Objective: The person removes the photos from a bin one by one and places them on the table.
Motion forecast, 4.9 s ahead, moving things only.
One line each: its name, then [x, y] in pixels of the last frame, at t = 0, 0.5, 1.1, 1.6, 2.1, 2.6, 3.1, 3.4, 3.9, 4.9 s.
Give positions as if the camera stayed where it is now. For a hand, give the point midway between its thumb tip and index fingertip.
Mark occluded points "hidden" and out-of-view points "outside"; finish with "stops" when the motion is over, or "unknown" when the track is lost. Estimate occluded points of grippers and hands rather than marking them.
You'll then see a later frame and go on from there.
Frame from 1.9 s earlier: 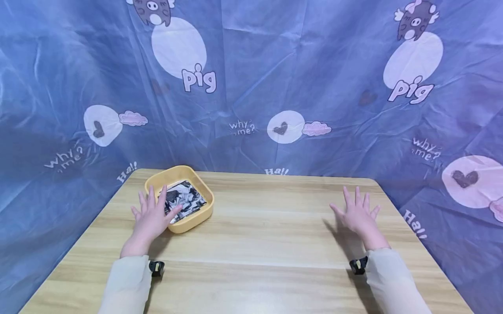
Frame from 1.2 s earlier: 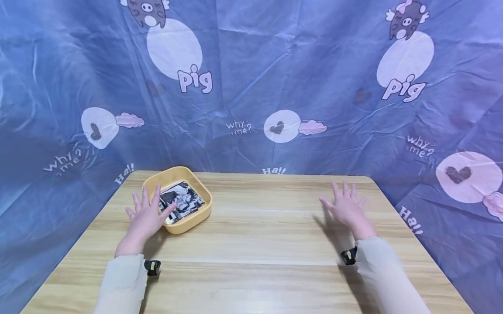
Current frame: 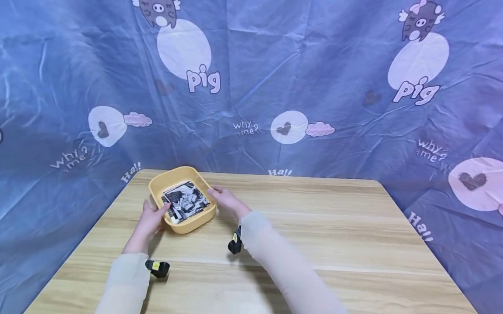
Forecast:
yellow plastic bin: [183, 201] [184, 200] [207, 201] [229, 202] [238, 211] [239, 216] stops
black-and-white photo, mostly light: [186, 201] [187, 200] [210, 201] [233, 203] [242, 212] [243, 217] [243, 217] [241, 216] [234, 216] [233, 214]
right hand: [213, 190] [215, 195] [233, 202] [257, 210] [268, 223] [273, 213] [250, 200] [251, 203] [250, 212] [249, 208]

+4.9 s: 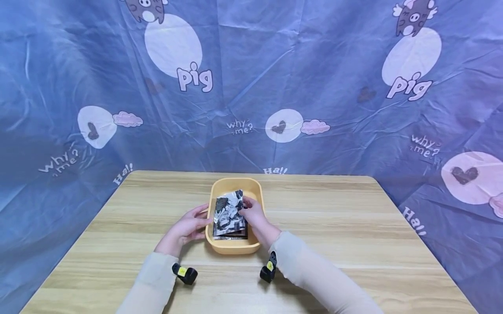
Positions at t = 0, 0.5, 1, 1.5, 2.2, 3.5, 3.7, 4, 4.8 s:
black-and-white photo, mostly light: [229, 214] [229, 208] [268, 180] [281, 190] [276, 191] stops
right hand: [245, 207] [246, 203] [283, 179] [298, 191] [292, 190] [248, 199] [245, 206] [247, 212] [244, 214]

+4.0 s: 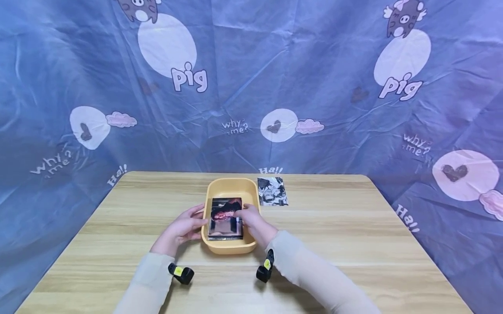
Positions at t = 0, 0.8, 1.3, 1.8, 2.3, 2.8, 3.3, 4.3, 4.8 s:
dark photo with red and pink tones: [226, 218] [226, 218] [228, 218] [226, 215] [225, 212] [225, 212] [236, 193] [302, 190] [301, 190]
right hand: [243, 212] [240, 214] [241, 215] [239, 210] [238, 211] [240, 211] [255, 196] [317, 193] [318, 195]

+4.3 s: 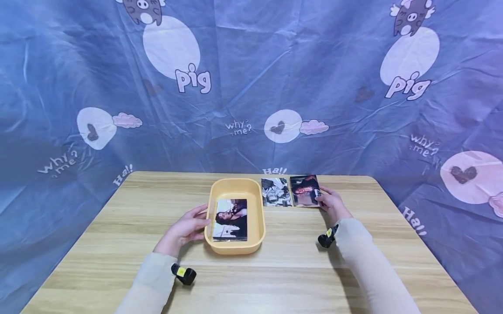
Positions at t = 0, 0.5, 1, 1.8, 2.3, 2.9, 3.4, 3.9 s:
color photo of dark-haired woman on white: [230, 220] [230, 220] [230, 220] [230, 220] [230, 220] [218, 218] stops
right hand: [321, 193] [322, 196] [323, 193] [275, 185] [241, 211] stops

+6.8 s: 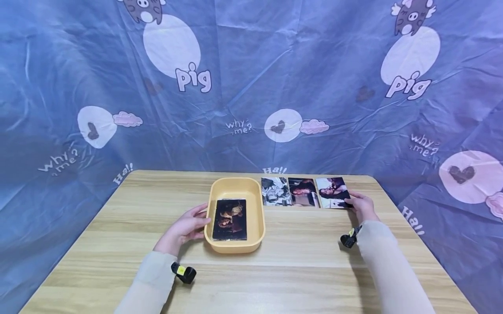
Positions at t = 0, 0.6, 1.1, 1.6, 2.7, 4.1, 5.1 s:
very dark photo with golden figures: [230, 220] [230, 220] [230, 220] [230, 220] [228, 220] [228, 207] [339, 187]
right hand: [353, 198] [354, 195] [334, 180] [277, 185] [243, 216] [245, 204] [357, 189]

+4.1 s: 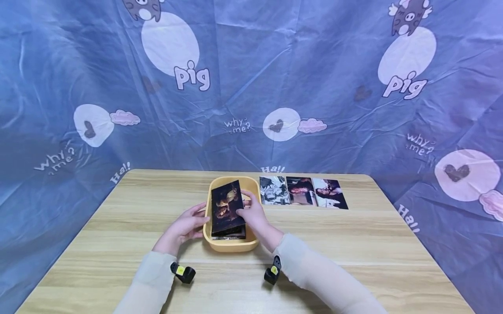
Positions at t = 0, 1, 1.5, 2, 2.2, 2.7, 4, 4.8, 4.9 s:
very dark photo with golden figures: [228, 207] [338, 185] [347, 192] [357, 198] [361, 201] stops
black-and-white portrait photo: [229, 235] [229, 235] [229, 235] [229, 235] [229, 235] [229, 235] [223, 216] [226, 213] [228, 209]
right hand: [244, 203] [355, 188] unknown

